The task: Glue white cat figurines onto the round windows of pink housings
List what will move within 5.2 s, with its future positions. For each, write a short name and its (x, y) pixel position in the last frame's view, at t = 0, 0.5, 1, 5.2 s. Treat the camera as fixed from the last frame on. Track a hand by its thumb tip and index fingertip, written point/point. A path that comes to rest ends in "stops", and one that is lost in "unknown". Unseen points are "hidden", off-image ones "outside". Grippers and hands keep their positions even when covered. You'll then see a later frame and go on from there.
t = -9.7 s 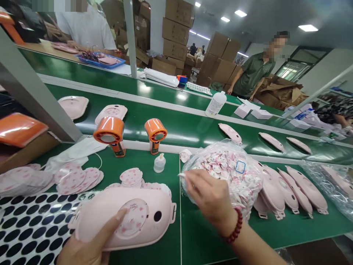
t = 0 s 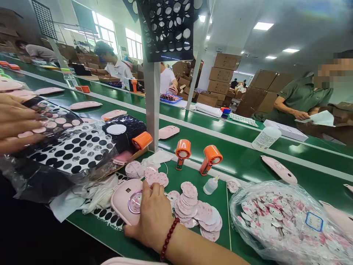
pink housing with shiny purple ring: (131, 202) (147, 195) stops
right hand: (125, 234)/(146, 180) (164, 205)/(171, 183) (215, 222)/(213, 207) (246, 215)/(236, 199)

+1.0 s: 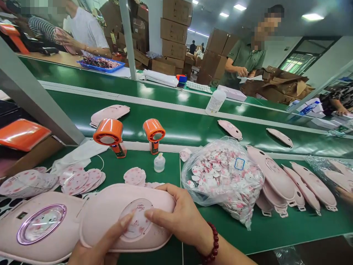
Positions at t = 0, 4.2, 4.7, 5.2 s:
white cat figurine: hidden (180, 189) (139, 217) (132, 224)
right hand: (144, 221)/(148, 200) (178, 198)/(172, 182) (131, 237)/(128, 223) (140, 228)/(132, 223)

